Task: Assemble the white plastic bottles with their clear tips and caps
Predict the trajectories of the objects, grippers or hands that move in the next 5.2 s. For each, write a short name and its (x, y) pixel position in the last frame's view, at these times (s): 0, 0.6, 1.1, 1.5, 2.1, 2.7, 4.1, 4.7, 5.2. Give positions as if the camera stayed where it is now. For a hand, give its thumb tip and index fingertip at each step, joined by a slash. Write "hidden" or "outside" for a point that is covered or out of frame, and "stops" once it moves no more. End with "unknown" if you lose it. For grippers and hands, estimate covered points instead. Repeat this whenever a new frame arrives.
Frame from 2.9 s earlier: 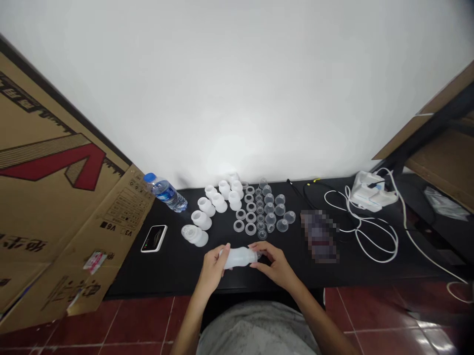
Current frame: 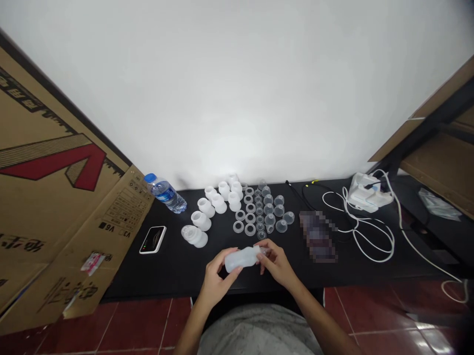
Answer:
white plastic bottle with clear cap: (242, 258) (244, 261) (251, 264) (255, 271) (255, 280) (253, 263) (211, 229) stops
left hand: (240, 267)/(238, 252) (243, 270)/(245, 253) (253, 272)/(252, 248) (261, 269)/(261, 258) (261, 276)/(261, 266) (262, 271)/(258, 251) (229, 267)/(222, 256) (238, 249)/(239, 237) (251, 247)/(252, 235)
right hand: (257, 253)/(255, 248) (256, 256)/(256, 248) (266, 243)/(256, 253) (262, 247)/(258, 251) (260, 251)/(260, 257) (260, 258)/(256, 251) (261, 237)/(261, 235) (263, 237)/(262, 235) (262, 240)/(263, 240)

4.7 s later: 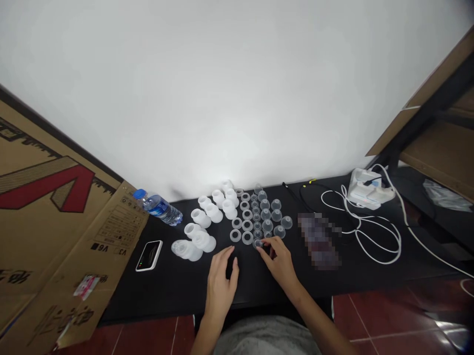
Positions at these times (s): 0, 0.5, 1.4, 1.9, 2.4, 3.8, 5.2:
translucent screw ring: (247, 238) (250, 244) (243, 245) (248, 247) (249, 247) stops
clear nipple tip: (258, 244) (260, 245) (254, 243) (250, 247) (249, 247) (245, 253) (246, 250)
left hand: (234, 260)/(235, 247) (249, 257)/(249, 244) (240, 251)/(243, 250) (247, 254)/(243, 245) (244, 252)/(246, 246) (238, 251)/(242, 252) (238, 252)/(242, 252)
right hand: (260, 246)/(260, 243) (259, 248)/(261, 248) (255, 247)/(255, 243) (253, 253)/(252, 243) (250, 255)/(249, 241) (248, 261)/(246, 247) (250, 257)/(249, 244)

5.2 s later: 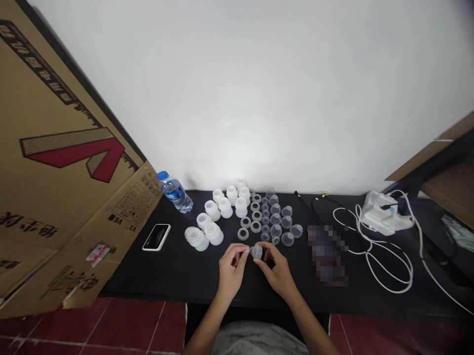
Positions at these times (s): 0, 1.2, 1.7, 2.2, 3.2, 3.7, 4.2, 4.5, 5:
white plastic bottle: (241, 208) (241, 208) (241, 208) (241, 208) (241, 208) (240, 208) (252, 217) (258, 236) (245, 248)
translucent screw ring: (257, 251) (257, 254) (255, 251) (249, 253) (253, 251) (252, 256) (232, 247) (233, 244) (262, 260)
clear nipple tip: (253, 250) (255, 253) (255, 249) (252, 253) (254, 250) (253, 255) (236, 245) (238, 241) (266, 259)
left hand: (247, 250)/(249, 251) (252, 253)/(254, 250) (250, 252)/(251, 246) (249, 251)/(250, 245) (253, 257)/(254, 246) (253, 260)/(249, 253) (230, 248)/(235, 240) (235, 248)/(228, 238) (257, 267)/(260, 253)
right hand: (257, 258)/(257, 245) (254, 261)/(253, 250) (256, 258)/(253, 245) (255, 258)/(252, 251) (257, 253)/(257, 255) (242, 215)/(240, 203) (259, 229)/(259, 224) (268, 249)/(267, 247) (261, 258)/(257, 254)

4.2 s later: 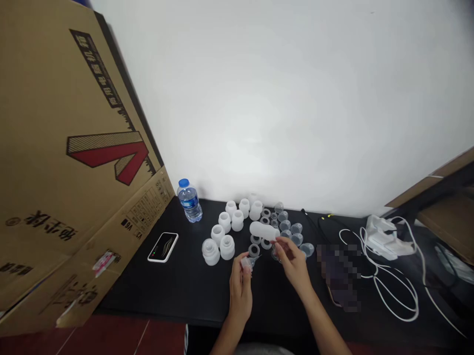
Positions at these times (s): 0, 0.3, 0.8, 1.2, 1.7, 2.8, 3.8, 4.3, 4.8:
white plastic bottle: (264, 232) (269, 252) (257, 264) (263, 274) (259, 265) stops
translucent screw ring: (247, 263) (247, 260) (278, 278) (290, 278) (293, 274) (276, 268) stops
clear nipple tip: (251, 261) (252, 257) (281, 278) (293, 278) (297, 274) (282, 269) (282, 275) (283, 273) (282, 271)
left hand: (246, 264)/(248, 255) (251, 265)/(241, 253) (272, 286)/(276, 271) (268, 275)/(258, 255) (256, 265)/(247, 249) (250, 261)/(245, 250) (254, 264)/(247, 250) stops
right hand: (275, 245)/(273, 240) (283, 268)/(281, 265) (278, 277)/(272, 272) (290, 268)/(282, 276) (299, 263)/(289, 270) (283, 273)/(281, 266) (286, 267)/(283, 284) (287, 268)/(285, 282) (286, 267)/(287, 286)

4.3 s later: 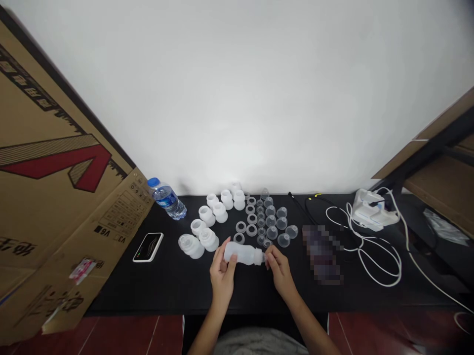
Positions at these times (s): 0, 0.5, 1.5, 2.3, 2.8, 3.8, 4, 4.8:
white plastic bottle: (241, 253) (241, 253) (245, 254) (254, 262) (254, 265) stops
translucent screw ring: (258, 256) (258, 255) (263, 254) (267, 251) stops
clear nipple tip: (264, 257) (264, 255) (269, 254) (271, 247) stops
left hand: (234, 252)/(230, 240) (234, 253)/(230, 240) (239, 255)/(233, 243) (253, 269)/(253, 256) (255, 271)/(257, 254) stops
right hand: (268, 252)/(267, 265) (267, 251)/(270, 269) (265, 256)/(263, 249) (270, 252)/(263, 246) (268, 253)/(261, 246) (267, 255)/(260, 250) stops

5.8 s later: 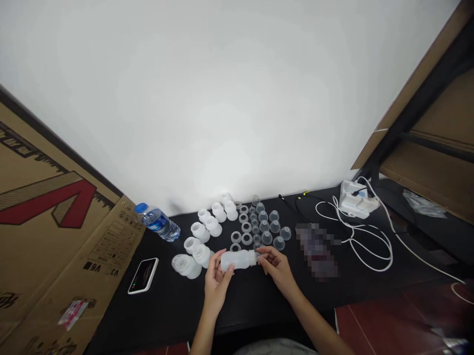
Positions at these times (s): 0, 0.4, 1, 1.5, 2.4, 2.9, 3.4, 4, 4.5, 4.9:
white plastic bottle: (238, 260) (239, 261) (241, 263) (247, 271) (236, 263) (236, 264) (237, 264) (239, 266) (241, 270) (237, 263)
clear nipple tip: (258, 257) (260, 258) (263, 258) (261, 252) (258, 255) (259, 256) (258, 258) (260, 260) (260, 256) (253, 248)
left hand: (232, 263)/(226, 251) (233, 265)/(227, 253) (235, 269)/(229, 255) (247, 280)/(245, 264) (236, 268)/(226, 255) (235, 268)/(226, 255) (236, 269)/(227, 256) (239, 272)/(230, 259) (246, 276)/(239, 261) (239, 268)/(233, 256)
right hand: (259, 257)/(257, 253) (261, 256)/(261, 258) (256, 265)/(254, 253) (259, 262)/(260, 243) (264, 251)/(262, 251) (266, 250)/(264, 252) (263, 252)/(263, 259) (254, 266)/(253, 255) (256, 263)/(257, 250) (279, 245)/(281, 236)

